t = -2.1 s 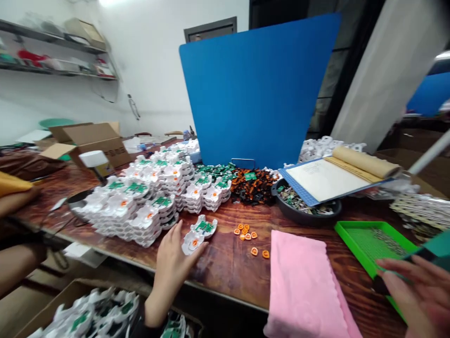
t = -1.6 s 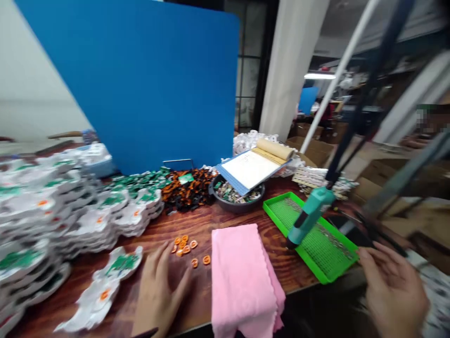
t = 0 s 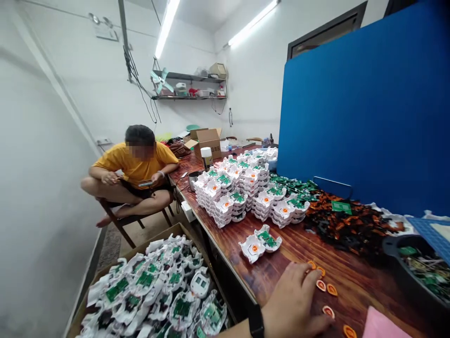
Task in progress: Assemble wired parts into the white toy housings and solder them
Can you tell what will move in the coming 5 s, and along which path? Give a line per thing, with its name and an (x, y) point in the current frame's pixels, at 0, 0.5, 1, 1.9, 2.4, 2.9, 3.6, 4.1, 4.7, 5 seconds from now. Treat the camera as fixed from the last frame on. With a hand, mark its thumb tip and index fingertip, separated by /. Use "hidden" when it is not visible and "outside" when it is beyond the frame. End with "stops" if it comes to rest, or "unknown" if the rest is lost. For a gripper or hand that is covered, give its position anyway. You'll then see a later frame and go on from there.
small wired circuit board: hidden hidden hidden outside outside outside outside (420, 293) (394, 306) (403, 308)
black and orange plastic piece: hidden hidden hidden hidden hidden hidden hidden (363, 264) (386, 298) (392, 304)
left hand: (342, 334)/(328, 273) (340, 267)/(336, 247) (391, 242)/(387, 228) outside outside (369, 232)/(358, 223) (369, 240)/(344, 243) (370, 263)/(353, 261) (389, 298)/(370, 283) (396, 307)/(375, 291)

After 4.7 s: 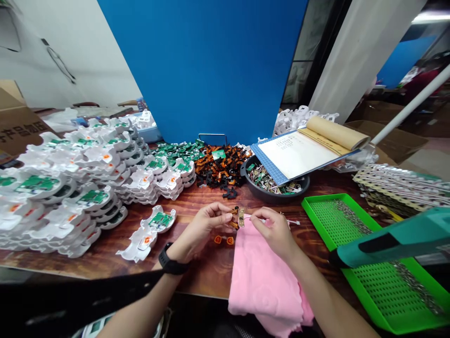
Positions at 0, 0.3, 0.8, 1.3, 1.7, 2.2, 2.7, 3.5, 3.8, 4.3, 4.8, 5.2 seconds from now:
small wired circuit board: (241, 218) (242, 218) (242, 221) (247, 222) (252, 221) (249, 219) (251, 218) (251, 220) (250, 220) (248, 222) (250, 223) (246, 223)
black and orange plastic piece: (235, 218) (238, 219) (240, 227) (245, 227) (240, 224) (247, 222) (249, 221) (249, 224) (248, 225) (247, 226) (248, 227) (244, 226)
left hand: (234, 218)/(229, 214) (238, 221)/(231, 217) (241, 223)/(234, 220) (247, 227)/(238, 223) (241, 222)/(234, 220) (251, 222)/(243, 221) (250, 221)/(243, 219) (251, 224)/(241, 222) (249, 224)/(244, 219) (248, 224)/(250, 219) (253, 226)/(251, 221) (252, 229)/(250, 225)
right hand: (252, 217)/(251, 223) (251, 220)/(250, 226) (251, 222)/(252, 220) (251, 215)/(246, 221) (252, 215)/(251, 211) (251, 217)/(252, 212) (254, 216)/(255, 206) (253, 219)/(257, 212) (252, 220)/(259, 207) (251, 220)/(257, 213) (252, 218)/(248, 216) (249, 220)/(247, 218)

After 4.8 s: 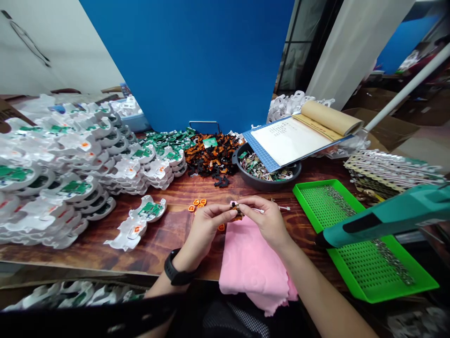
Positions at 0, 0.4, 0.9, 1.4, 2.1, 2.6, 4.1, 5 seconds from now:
white toy housing with green circuit board: (137, 222) (137, 222) (137, 222) (137, 222) (137, 222) hidden (252, 236) (252, 236)
small wired circuit board: (238, 209) (234, 210) (234, 206) (230, 206) (219, 215) (244, 192) (249, 245) (249, 245)
black and orange plastic piece: (236, 213) (232, 213) (232, 210) (229, 209) (218, 221) (241, 197) (248, 252) (249, 252)
left hand: (240, 213)/(239, 208) (239, 215)/(238, 211) (234, 209)/(235, 204) (228, 207)/(231, 202) (228, 220)/(228, 221) unknown
right hand: (240, 205)/(236, 203) (237, 206)/(235, 205) (237, 206)/(236, 200) (235, 212)/(234, 209) (236, 221)/(228, 217) (252, 205)/(249, 199) (258, 252)/(253, 254) (258, 246)/(259, 250)

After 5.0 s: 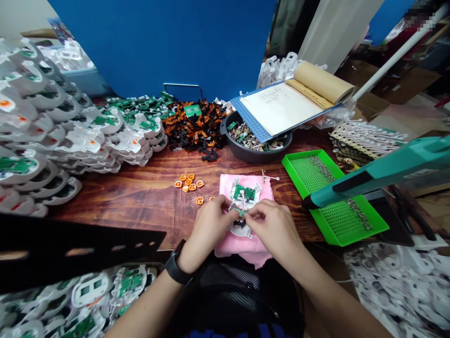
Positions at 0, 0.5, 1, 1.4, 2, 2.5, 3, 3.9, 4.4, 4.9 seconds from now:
white toy housing with green circuit board: (243, 207) (247, 205) (237, 199) (239, 200) (238, 200) (243, 198) (244, 193) (244, 195) (251, 209) (253, 208)
small wired circuit board: (240, 215) (244, 214) (236, 206) (239, 207) (239, 207) (239, 209) (240, 205) (245, 205) (248, 218) (251, 218)
black and orange plastic piece: (240, 222) (244, 221) (237, 212) (239, 214) (240, 214) (241, 215) (241, 211) (244, 209) (249, 222) (251, 223)
small wired circuit board: (264, 175) (264, 175) (269, 198) (268, 191) (280, 186) stops
left hand: (233, 213)/(233, 211) (235, 216)/(234, 212) (230, 206)/(227, 203) (230, 208)/(228, 205) (231, 207)/(228, 203) (233, 209)/(225, 204) (235, 209)/(236, 203) (239, 209)/(237, 208) (241, 220)/(240, 218) (243, 222)/(245, 218)
right hand: (248, 215)/(249, 219) (252, 213)/(250, 213) (269, 192)/(267, 189) (264, 174)/(263, 176) (273, 183)/(278, 173) (245, 208)/(245, 209) (248, 207)/(247, 210) (243, 211)/(245, 202) (263, 205)/(254, 198) (262, 205)/(256, 204)

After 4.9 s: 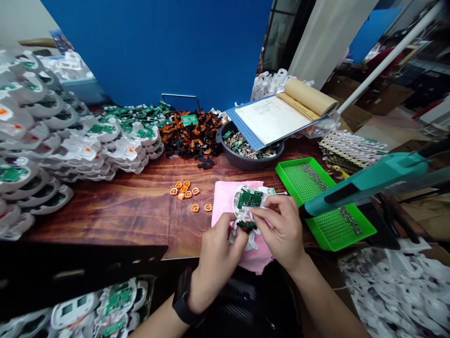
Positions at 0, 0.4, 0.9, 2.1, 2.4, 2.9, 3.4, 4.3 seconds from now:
white toy housing with green circuit board: (247, 214) (246, 215) (250, 217) (252, 207) (251, 207) (257, 214) stops
small wired circuit board: (246, 224) (244, 226) (248, 229) (245, 211) (244, 215) (249, 218) stops
black and orange plastic piece: (246, 229) (243, 230) (247, 233) (240, 215) hidden hidden hidden hidden
teal electric screwdriver: (367, 182) (367, 182) (367, 182) (367, 182) (364, 181) (425, 146) (375, 138) (368, 139)
left hand: (239, 229)/(240, 225) (237, 229)/(240, 226) (238, 226)/(235, 204) (244, 224)/(243, 201) (244, 223)/(249, 213) (246, 228)/(252, 217) (249, 231)/(254, 220) (251, 230)/(253, 220)
right hand: (256, 212)/(251, 211) (257, 211)/(249, 209) (254, 215)/(259, 196) (317, 218)/(326, 212) (327, 197)/(336, 177) (406, 133)/(430, 140) (366, 126)/(377, 132) (349, 131)/(381, 132)

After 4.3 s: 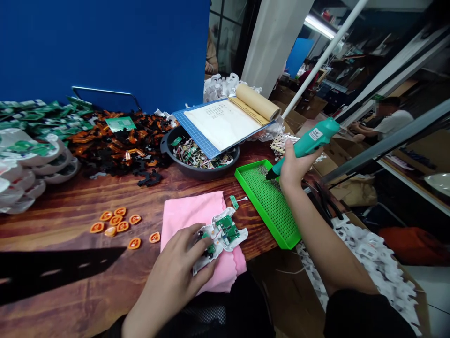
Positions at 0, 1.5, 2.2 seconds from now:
teal electric screwdriver: (305, 146) (270, 166) (264, 167)
right hand: (291, 140)/(313, 139) (246, 168)/(257, 160) (239, 172)/(250, 168)

